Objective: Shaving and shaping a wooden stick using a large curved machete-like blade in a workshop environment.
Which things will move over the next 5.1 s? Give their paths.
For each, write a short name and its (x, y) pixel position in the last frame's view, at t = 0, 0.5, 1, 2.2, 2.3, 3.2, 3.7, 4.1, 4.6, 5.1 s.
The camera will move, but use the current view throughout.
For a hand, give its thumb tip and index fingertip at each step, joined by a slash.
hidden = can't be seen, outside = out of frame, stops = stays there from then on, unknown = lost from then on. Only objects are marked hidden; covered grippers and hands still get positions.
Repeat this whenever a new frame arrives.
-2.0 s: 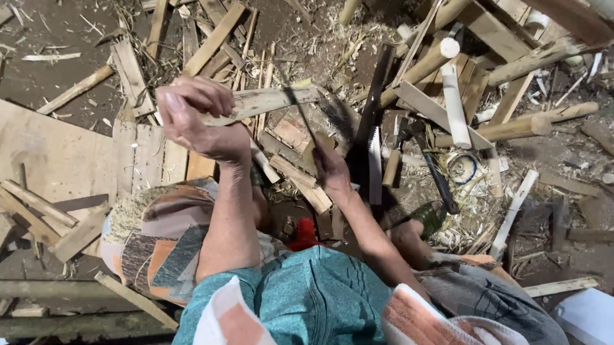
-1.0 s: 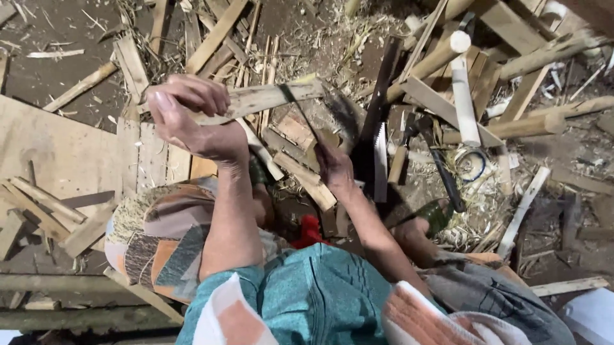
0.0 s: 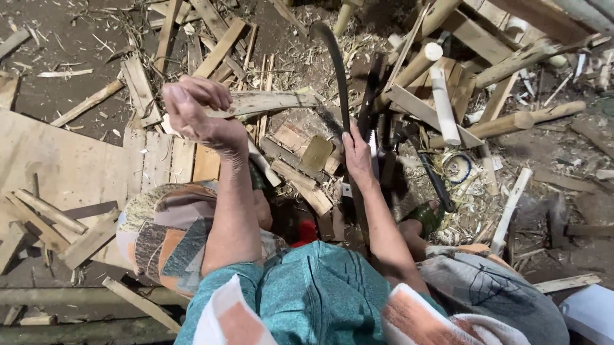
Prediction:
debarked wooden stick: (251, 103) (257, 116) (273, 127) (267, 117) (266, 116) (266, 123) (262, 126) (262, 126) (265, 122) (267, 127)
curved machete blade: (342, 88) (324, 95) (311, 126) (298, 128) (281, 118) (316, 126) (305, 135) (304, 133) (297, 135) (294, 136)
left hand: (178, 96)/(208, 98) (184, 118)/(223, 98) (229, 119)/(234, 107) (203, 126)/(218, 98) (201, 108)/(215, 98) (195, 99)/(211, 101) (178, 102)/(209, 112) (178, 96)/(210, 111) (186, 103)/(211, 105) (195, 98)/(220, 107)
right hand: (344, 136)/(346, 118) (338, 148)/(337, 129) (323, 154)/(325, 140) (311, 161)/(308, 146) (301, 163)/(300, 149) (320, 154)/(319, 136) (314, 169)/(311, 156) (314, 169)/(312, 157) (316, 172)/(312, 150) (313, 170)/(309, 150)

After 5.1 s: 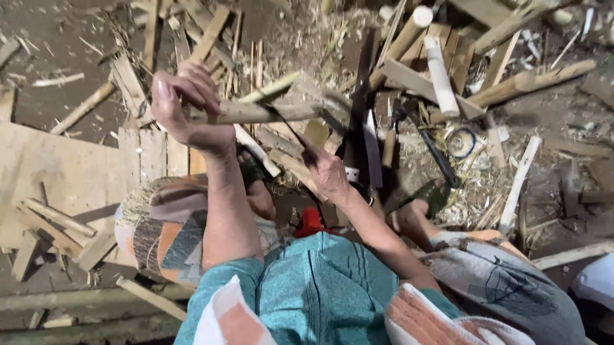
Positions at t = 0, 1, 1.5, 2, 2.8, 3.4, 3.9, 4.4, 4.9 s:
curved machete blade: (286, 123) (256, 112) (295, 122) (314, 100) (294, 106) (282, 115) (301, 105) (296, 107) (304, 104)
left hand: (164, 88)/(193, 96) (161, 90)/(188, 100) (172, 87)/(195, 100) (172, 93)/(203, 102) (183, 101)/(208, 129) (184, 106)/(205, 134) (147, 88)/(197, 108) (175, 92)/(213, 131) (166, 86)/(207, 127)
right hand: (308, 156)/(303, 135) (302, 161)/(296, 143) (311, 155)/(306, 138) (328, 144)/(328, 128) (309, 150)/(306, 129) (300, 149)/(296, 128) (311, 144)/(310, 130) (310, 147)/(306, 127) (313, 143)/(312, 121)

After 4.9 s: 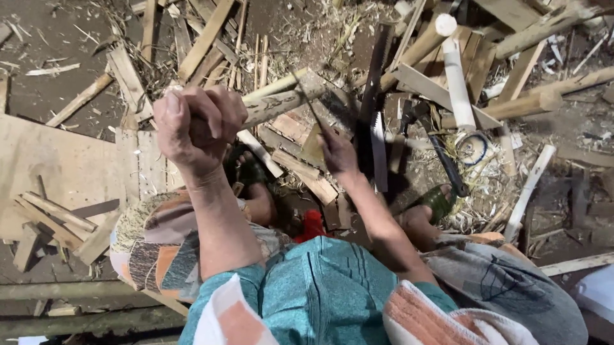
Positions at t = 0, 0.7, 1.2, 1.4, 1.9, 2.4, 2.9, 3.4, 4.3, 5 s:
debarked wooden stick: (257, 111) (243, 118) (186, 119) (224, 122) (358, 146) (386, 145) (233, 154) (247, 122) (246, 113) (241, 110)
curved machete blade: (309, 103) (319, 101) (350, 100) (352, 107) (367, 176) (367, 176) (367, 176) (359, 143) (313, 117) (299, 104)
left hand: (169, 94)/(211, 137) (143, 93)/(195, 127) outside/(0, 212) outside/(17, 195) (120, 115)/(151, 138) (365, 223)/(353, 128) (206, 138)/(189, 130) (222, 95)/(217, 97) (167, 138)/(212, 110) (160, 133)/(201, 118)
right hand: (317, 144)/(318, 121) (327, 142)/(328, 129) (361, 149)/(364, 128) (363, 144)/(370, 144) (499, 145)/(476, 107) (381, 169)/(369, 172) (370, 131)/(372, 122) (356, 161)/(369, 154) (323, 149)/(320, 127) (315, 145)/(311, 124)

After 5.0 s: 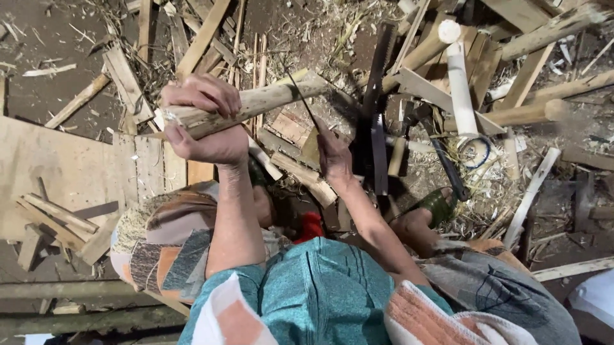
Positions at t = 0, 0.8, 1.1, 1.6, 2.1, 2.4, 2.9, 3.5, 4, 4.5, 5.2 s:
debarked wooden stick: (246, 103) (237, 103) (235, 112) (247, 101) (272, 110) (284, 115) (286, 120) (277, 130) (270, 134) (269, 137) (271, 132)
curved machete blade: (302, 98) (313, 95) (318, 102) (296, 84) (281, 130) (279, 146) (283, 155) (303, 135) (243, 133) (255, 134) (254, 134)
left hand: (166, 127)/(206, 112) (150, 126)/(189, 100) (158, 125)/(188, 99) (178, 103)/(187, 88) (206, 112)/(213, 87) (231, 118)/(229, 96) (229, 124)/(229, 106) (203, 135)/(223, 116) (192, 121)/(194, 119) (187, 134)/(194, 121) (190, 124)/(204, 117)
right hand: (318, 140)/(314, 119) (325, 140)/(323, 121) (333, 142)/(331, 131) (328, 136)/(321, 126) (322, 160)/(318, 138) (319, 164)/(312, 141) (323, 175)/(315, 152) (333, 162)/(322, 145) (314, 178)/(305, 157) (311, 181)/(303, 160) (308, 182)/(298, 156)

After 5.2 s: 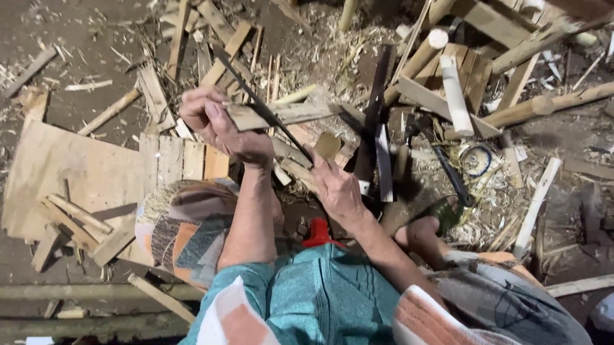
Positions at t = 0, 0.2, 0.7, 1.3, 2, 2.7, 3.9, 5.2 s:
debarked wooden stick: (280, 115) (277, 113) (276, 111) (275, 119) (270, 114) (273, 110) (271, 113) (263, 116)
curved machete blade: (266, 111) (262, 113) (265, 105) (271, 112) (277, 109) (253, 110) (319, 118) (281, 116)
left hand: (211, 104)/(223, 100) (209, 104)/(222, 110) (205, 101)/(221, 104) (209, 95)/(231, 107) (203, 98)/(221, 99) (207, 98)/(218, 95) (198, 108)/(224, 97) (185, 104)/(211, 99)
right hand: (314, 172)/(306, 148) (310, 173)/(303, 152) (314, 172)/(308, 152) (321, 166)/(313, 149) (320, 165)/(311, 145) (315, 171)/(307, 149) (337, 156)/(330, 137) (323, 170)/(315, 159)

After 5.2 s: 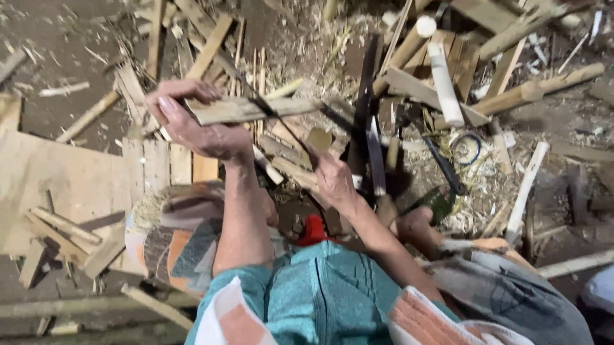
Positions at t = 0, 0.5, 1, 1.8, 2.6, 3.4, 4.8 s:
debarked wooden stick: (249, 110) (252, 103) (250, 105) (252, 107) (255, 110) (262, 116) (256, 106)
curved machete blade: (269, 107) (263, 99) (290, 103) (261, 101) (294, 111) (331, 83) (240, 105)
left hand: (164, 101)/(192, 94) (175, 98)/(195, 85) (171, 98)/(192, 86) (176, 107)/(200, 90) (179, 112)/(204, 94) (182, 100)/(208, 83) (176, 105)/(192, 100)
right hand: (316, 162)/(307, 151) (320, 162)/(308, 142) (325, 157)/(312, 143) (323, 164)/(311, 157) (323, 154)/(312, 135) (345, 139)/(341, 120) (308, 160)/(297, 141)

